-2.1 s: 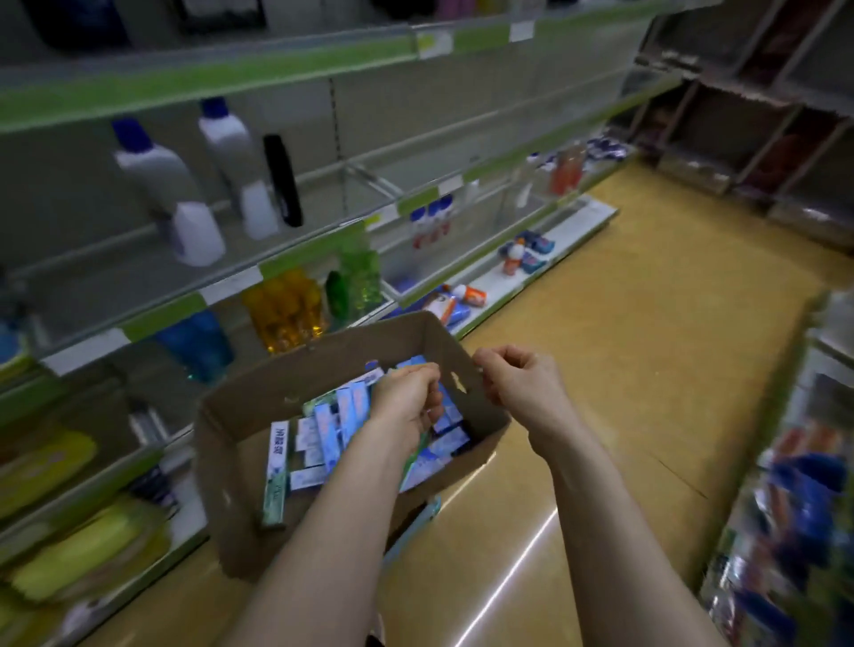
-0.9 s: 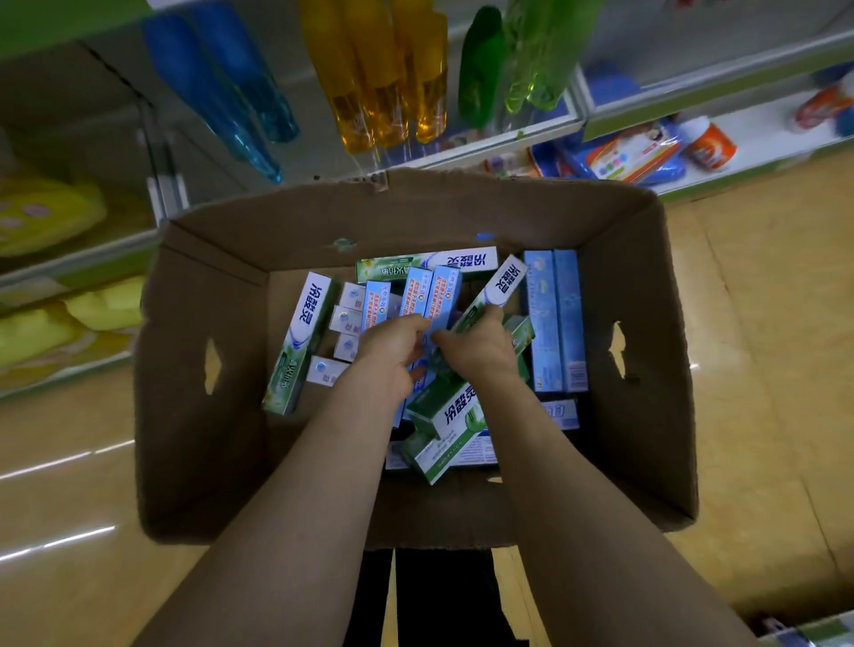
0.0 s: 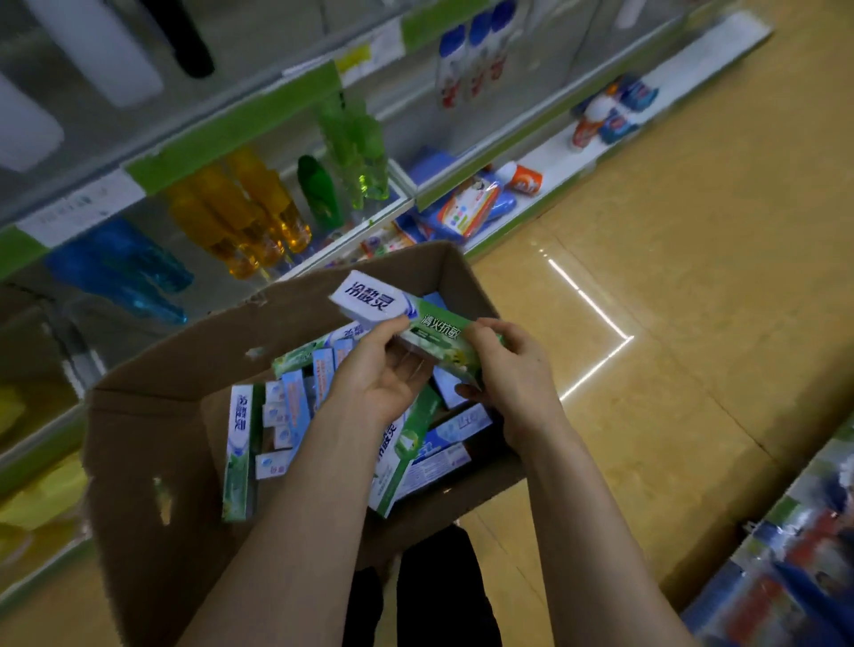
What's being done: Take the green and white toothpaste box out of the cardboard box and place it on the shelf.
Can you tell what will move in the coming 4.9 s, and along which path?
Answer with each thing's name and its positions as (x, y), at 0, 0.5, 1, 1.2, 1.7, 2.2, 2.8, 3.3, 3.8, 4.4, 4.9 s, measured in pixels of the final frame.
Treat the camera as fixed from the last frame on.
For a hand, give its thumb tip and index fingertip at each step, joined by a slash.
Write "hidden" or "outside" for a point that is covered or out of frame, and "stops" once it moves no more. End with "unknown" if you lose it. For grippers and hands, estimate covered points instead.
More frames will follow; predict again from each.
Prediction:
green and white toothpaste box: (411, 324) (534, 335) hidden hidden hidden hidden hidden hidden hidden hidden hidden
left hand: (419, 324)/(422, 326) (533, 335)/(538, 326) unknown
right hand: (466, 325)/(463, 323) (705, 399)/(704, 372) unknown

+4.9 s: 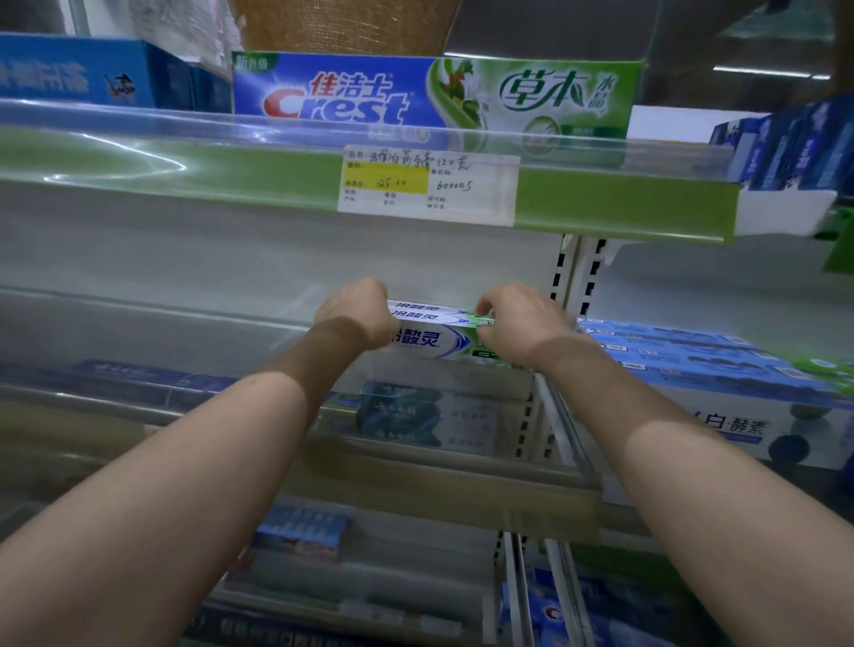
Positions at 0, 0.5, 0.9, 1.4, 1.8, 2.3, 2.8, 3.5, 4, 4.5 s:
green and white toothpaste box: (443, 336) (479, 359) stops
left hand: (387, 317)/(383, 305) (288, 313)/(297, 292) (75, 622)/(71, 597) unknown
right hand: (494, 323)/(481, 313) (310, 318)/(300, 343) (101, 634)/outside unknown

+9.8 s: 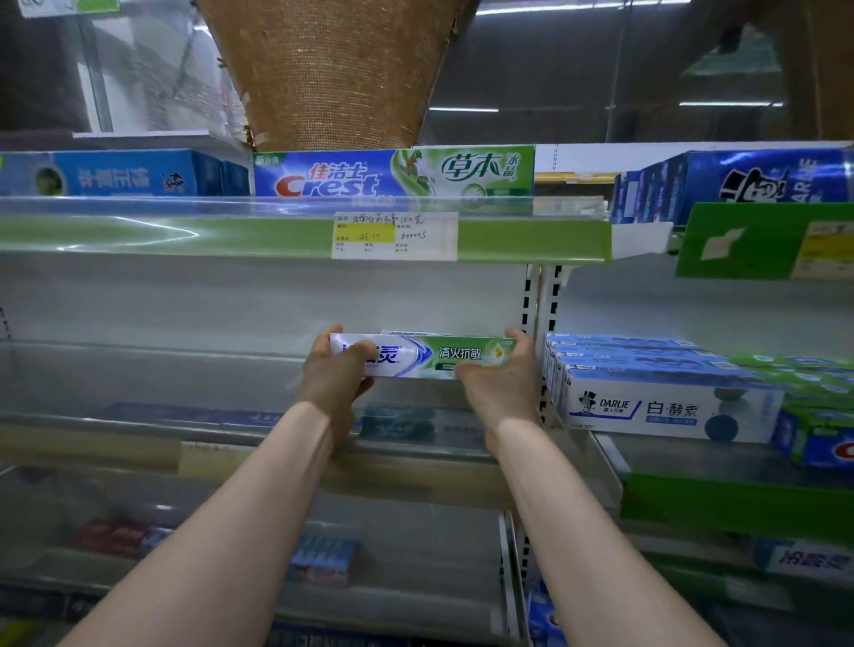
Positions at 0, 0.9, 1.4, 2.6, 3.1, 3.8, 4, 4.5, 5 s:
green and white toothpaste box: (423, 355) (430, 362) (436, 368) (448, 368) (433, 369) (426, 418) (426, 418) hidden hidden
left hand: (369, 346)/(344, 321) (393, 365)/(380, 345) (395, 363)/(385, 337) (426, 356)/(414, 341) (415, 356)/(409, 334) (92, 418)/(108, 420) outside unknown
right hand: (460, 364)/(502, 322) (497, 359)/(475, 337) (505, 369)/(487, 343) (488, 352)/(474, 346) (475, 351)/(465, 341) (89, 418)/(91, 449) outside unknown

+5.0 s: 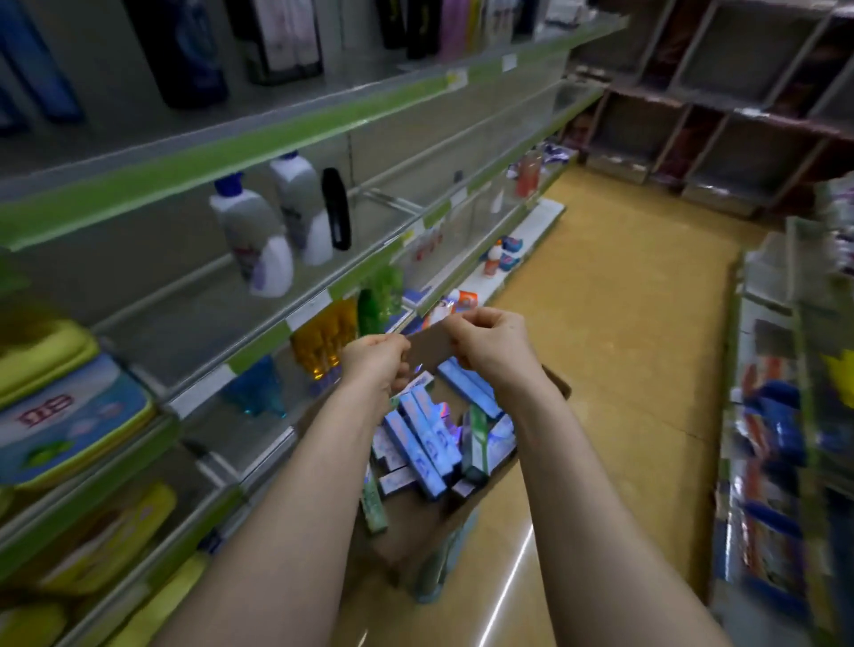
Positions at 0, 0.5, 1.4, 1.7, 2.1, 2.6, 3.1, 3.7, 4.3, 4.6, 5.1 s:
green and white toothpaste box: (372, 500) (372, 500) (362, 476) (357, 471) (355, 450) (417, 367) (611, 332) outside outside outside hidden
left hand: (406, 345)/(408, 341) (363, 405)/(362, 396) (370, 463)/(355, 466) (372, 470)/(360, 470) (368, 451)/(366, 451) (424, 357)/(427, 366) (572, 286)/(574, 299) outside outside outside unknown
right hand: (442, 321)/(441, 335) (378, 409)/(378, 417) (362, 491)/(376, 485) (364, 487)/(374, 479) (360, 478)/(376, 461) (428, 404)/(436, 376) (658, 366)/(683, 340) outside outside unknown

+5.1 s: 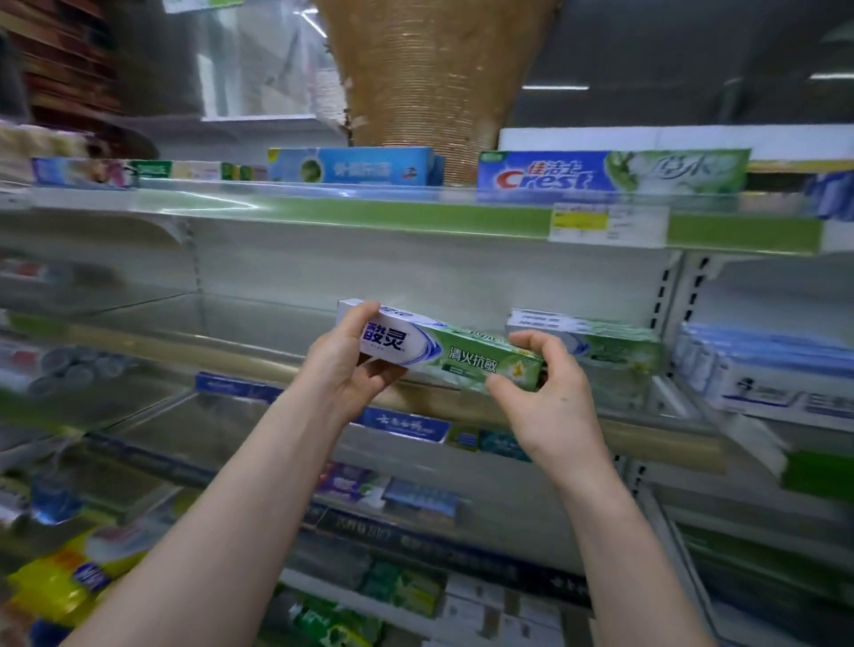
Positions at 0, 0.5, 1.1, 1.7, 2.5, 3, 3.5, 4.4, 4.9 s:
green and white toothpaste box: (440, 348) (579, 334) (592, 354) (587, 353) (582, 349) (625, 364) hidden hidden hidden
left hand: (385, 306)/(385, 323) (515, 314)/(507, 321) (549, 340)/(530, 341) (535, 352)/(522, 341) (544, 336)/(541, 318) (476, 330)/(482, 314) (213, 622)/(212, 603) unknown
right hand: (488, 375)/(502, 337) (624, 342)/(630, 309) (642, 364)/(639, 333) (656, 358)/(638, 340) (632, 339)/(613, 334) (490, 349)/(486, 360) (228, 645)/outside unknown

